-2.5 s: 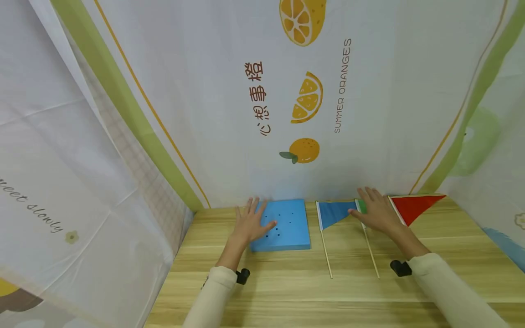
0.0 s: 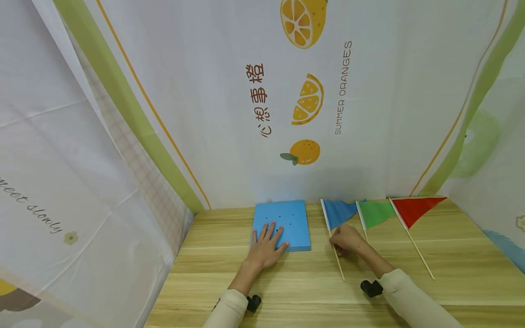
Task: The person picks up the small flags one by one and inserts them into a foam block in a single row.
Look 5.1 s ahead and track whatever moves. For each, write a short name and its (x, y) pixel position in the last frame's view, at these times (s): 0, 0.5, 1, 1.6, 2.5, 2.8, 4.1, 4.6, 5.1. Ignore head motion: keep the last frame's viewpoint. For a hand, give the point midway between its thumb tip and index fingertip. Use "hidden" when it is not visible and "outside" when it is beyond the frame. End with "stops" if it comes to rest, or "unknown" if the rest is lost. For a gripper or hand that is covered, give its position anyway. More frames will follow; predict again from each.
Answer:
small blue flag on a stick: (335, 215) (330, 206) (326, 196) (323, 180) (312, 163) (307, 160) (283, 155) (272, 165) (267, 174)
right hand: (330, 246) (325, 238) (320, 228) (318, 220) (304, 203) (299, 200) (274, 191) (263, 194) (259, 196)

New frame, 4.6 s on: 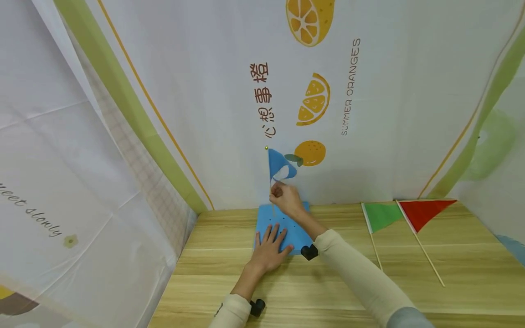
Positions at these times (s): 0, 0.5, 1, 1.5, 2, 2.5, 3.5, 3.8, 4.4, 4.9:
small blue flag on a stick: (276, 166) (271, 175) (270, 181) (269, 182) (271, 182) (268, 187) stops
right hand: (267, 196) (263, 198) (263, 201) (262, 202) (263, 203) (263, 204) (305, 205) (320, 206) (355, 214) (373, 236)

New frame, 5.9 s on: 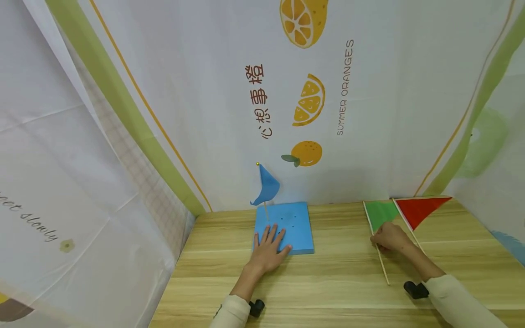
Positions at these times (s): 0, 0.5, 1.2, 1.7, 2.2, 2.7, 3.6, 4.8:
small green flag on a stick: (377, 214) (377, 214) (370, 198) (364, 188) (354, 176) (344, 168) (324, 159) (295, 160)
right hand: (374, 245) (372, 242) (366, 229) (360, 221) (349, 210) (337, 202) (317, 194) (287, 188)

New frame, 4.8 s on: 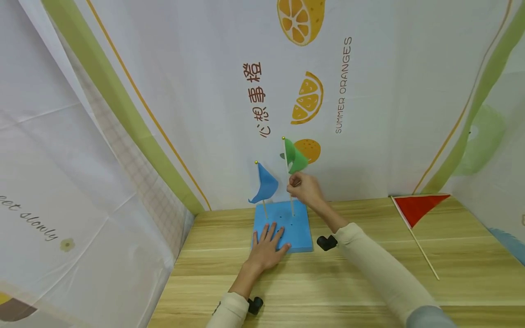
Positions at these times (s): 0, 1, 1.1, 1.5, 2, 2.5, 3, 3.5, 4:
small green flag on a stick: (294, 159) (284, 166) (284, 167) (283, 172) (284, 172) (284, 177) stops
right hand: (285, 187) (274, 191) (274, 192) (274, 196) (275, 196) (287, 196) (313, 199) (345, 202) (380, 212)

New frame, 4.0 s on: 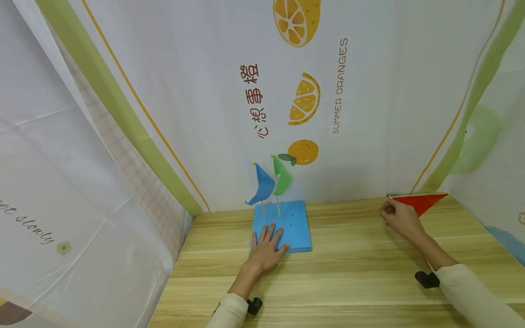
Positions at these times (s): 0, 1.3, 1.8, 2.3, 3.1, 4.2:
small red flag on a stick: (419, 204) (414, 209) (416, 210) (417, 211) (405, 197) (388, 165)
right hand: (378, 212) (411, 237) unknown

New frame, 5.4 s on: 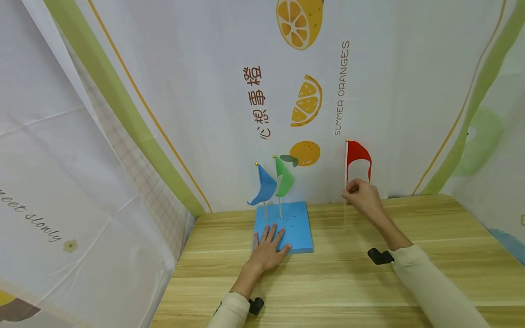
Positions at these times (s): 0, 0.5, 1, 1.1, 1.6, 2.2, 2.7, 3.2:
small red flag on a stick: (354, 154) (341, 153) (328, 152) (324, 152) (309, 156) (300, 160) (302, 166) hidden
right hand: (343, 193) (331, 190) (317, 188) (314, 187) (298, 187) (290, 190) (291, 195) unknown

